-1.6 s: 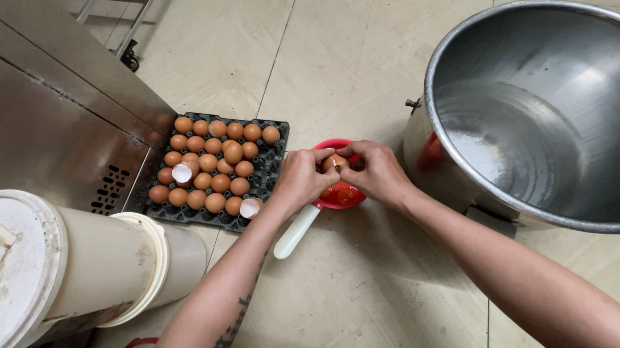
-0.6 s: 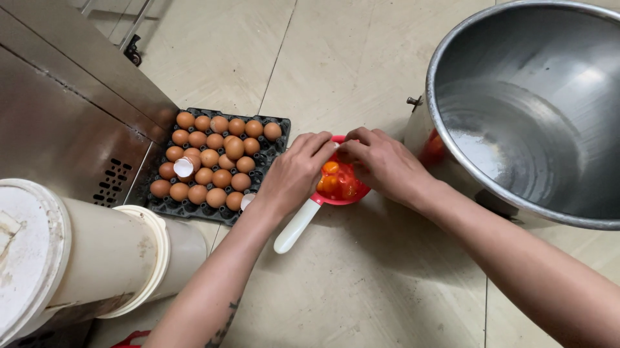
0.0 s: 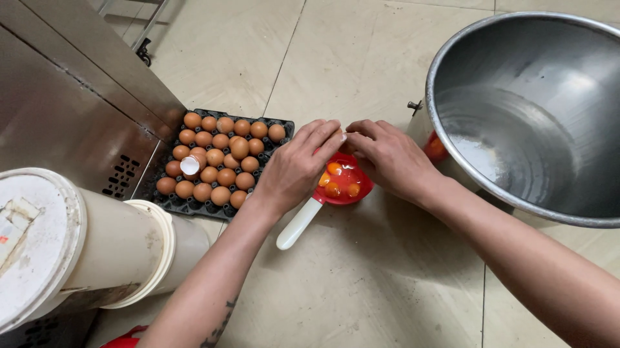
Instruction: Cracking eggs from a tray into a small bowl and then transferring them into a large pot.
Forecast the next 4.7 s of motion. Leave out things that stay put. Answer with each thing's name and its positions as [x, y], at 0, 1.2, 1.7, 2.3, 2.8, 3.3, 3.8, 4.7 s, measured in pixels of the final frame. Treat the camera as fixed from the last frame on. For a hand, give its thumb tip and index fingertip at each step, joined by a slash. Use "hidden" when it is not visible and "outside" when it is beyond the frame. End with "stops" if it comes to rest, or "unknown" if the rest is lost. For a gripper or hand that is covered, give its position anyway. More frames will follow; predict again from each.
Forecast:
brown egg: [343, 138] [349, 145] [265, 145] [264, 196] stops
brown egg: [239, 148] [239, 148] [239, 148] [239, 148] [239, 148] [244, 136] [280, 142] [278, 144]
left hand: [324, 154]/[339, 131] [345, 157]/[346, 131] [273, 156]/[267, 133] [266, 207]/[259, 189] [224, 159]/[218, 146] [256, 151]/[255, 129] [277, 148]/[281, 131] [268, 127]/[272, 117]
right hand: [360, 158]/[347, 137] [364, 157]/[356, 140] [365, 155]/[352, 137] [358, 157]/[354, 148] [354, 151]/[349, 143] [360, 148]/[354, 142] [361, 149]/[355, 144] [365, 149]/[358, 146]

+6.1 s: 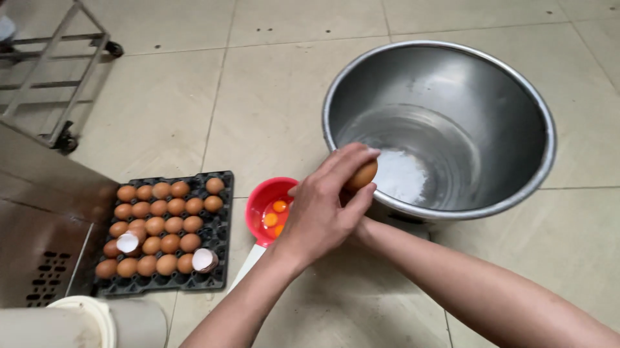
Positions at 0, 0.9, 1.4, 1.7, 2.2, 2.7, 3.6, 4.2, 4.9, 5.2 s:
brown egg: [361, 174] [367, 172] [272, 199] [274, 203] [278, 205] [279, 206] [277, 207] [283, 198] [280, 206] [291, 198]
left hand: [371, 185]/[374, 148] [366, 200]/[386, 169] [262, 191]/[280, 186] [266, 195]/[268, 182] [281, 210]/[272, 191] [281, 211]/[273, 193] [279, 213]/[272, 192] [253, 214]/[260, 189] [255, 220]/[262, 186] [255, 220]/[252, 192]
right hand: [324, 173]/[301, 174] [314, 187]/[303, 184] [290, 193]/[283, 184] [276, 204]/[268, 190] [282, 209]/[280, 189] [282, 211]/[283, 193] [281, 212]/[282, 195] [296, 210]/[281, 192] [290, 211]/[275, 191] [298, 202]/[289, 186]

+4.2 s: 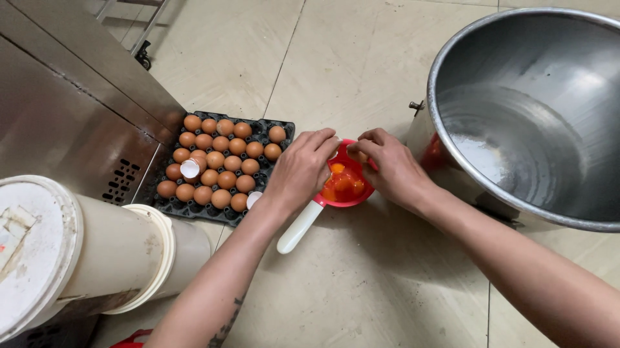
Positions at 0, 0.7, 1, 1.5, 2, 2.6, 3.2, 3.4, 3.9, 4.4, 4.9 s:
brown egg: [356, 154] [353, 161] [359, 158] [348, 149] [250, 188] [255, 202] stops
brown egg: [221, 198] [221, 198] [221, 198] [221, 198] [221, 198] [221, 198] [230, 186] [234, 182] [386, 123] [471, 143] [487, 132]
left hand: [323, 164]/[337, 139] [326, 170]/[341, 136] [326, 169]/[327, 141] [347, 164]/[349, 133] [253, 198]/[247, 174] [190, 182]/[186, 163] [221, 202]/[229, 186] [239, 196]/[233, 167] [388, 129]/[397, 100] [459, 170]/[489, 146] [478, 162]/[511, 132]
right hand: [365, 170]/[353, 148] [359, 169]/[349, 145] [365, 164]/[358, 145] [360, 164]/[352, 140] [352, 168]/[344, 149] [352, 150]/[350, 138] [353, 156]/[347, 150] [353, 155]/[347, 148] [360, 162]/[356, 150] [406, 160]/[392, 142] [401, 163]/[390, 146]

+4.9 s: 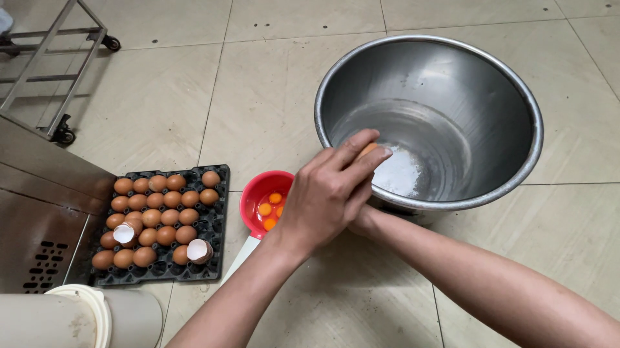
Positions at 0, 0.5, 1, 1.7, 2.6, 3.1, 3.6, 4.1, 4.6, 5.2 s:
brown egg: [368, 153] [368, 166] [267, 195] [265, 197] [262, 196] [259, 189] [262, 180] [281, 187] [258, 185] [191, 251]
left hand: [369, 179]/[383, 151] [365, 192]/[381, 163] [264, 183]/[276, 181] [269, 201]/[262, 183] [267, 202]/[262, 182] [249, 203]/[256, 184] [249, 196]/[256, 174] [253, 205]/[250, 174] [265, 195]/[259, 168] [196, 258]/[192, 240]
right hand: [331, 184]/[320, 171] [324, 183]/[320, 170] [294, 183]/[286, 169] [274, 199]/[268, 182] [273, 202]/[271, 181] [284, 204]/[269, 183] [288, 193]/[277, 181] [291, 192]/[280, 176] [287, 188]/[275, 169] [290, 186]/[287, 173]

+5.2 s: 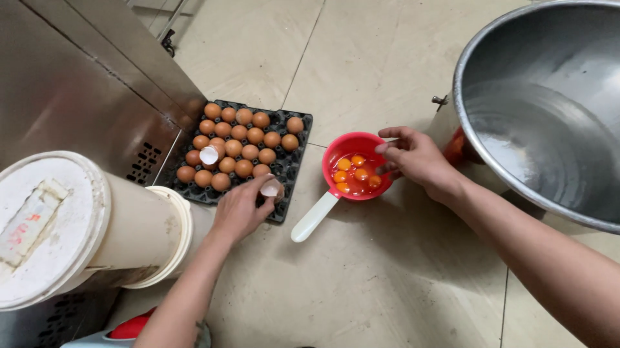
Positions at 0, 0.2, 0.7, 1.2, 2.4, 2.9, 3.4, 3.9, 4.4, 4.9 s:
brown egg: [244, 167] [244, 167] [244, 167] hidden [517, 130] [531, 120] [404, 138] [362, 146] stops
left hand: [273, 197]/[271, 179] [272, 199]/[271, 180] [234, 175]/[241, 161] [242, 167]/[249, 152] [493, 161]/[530, 137] [507, 157]/[546, 130] [408, 135]/[416, 120] [358, 139]/[356, 129] [363, 150]/[359, 132] [363, 152]/[360, 136]
right hand: [382, 150]/[379, 136] [379, 151]/[377, 139] [380, 153]/[379, 142] [382, 151]/[377, 143] [411, 156]/[402, 142] [400, 160]/[395, 144] [396, 154]/[387, 148] [365, 149]/[359, 132] stops

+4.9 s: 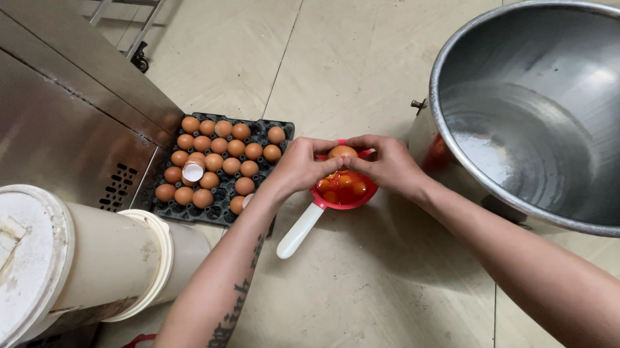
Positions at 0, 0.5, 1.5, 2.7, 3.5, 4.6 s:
brown egg: [342, 157] [341, 154] [349, 143] [341, 156] [265, 201] [263, 201]
left hand: [346, 162]/[343, 145] [345, 161]/[341, 141] [322, 158]/[339, 136] [338, 171]/[330, 143] [261, 215]/[254, 191] [217, 195]/[198, 184]
right hand: [344, 161]/[345, 144] [346, 160]/[348, 144] [362, 163]/[349, 135] [353, 168]/[344, 141] [343, 169]/[342, 155] [342, 167]/[341, 157]

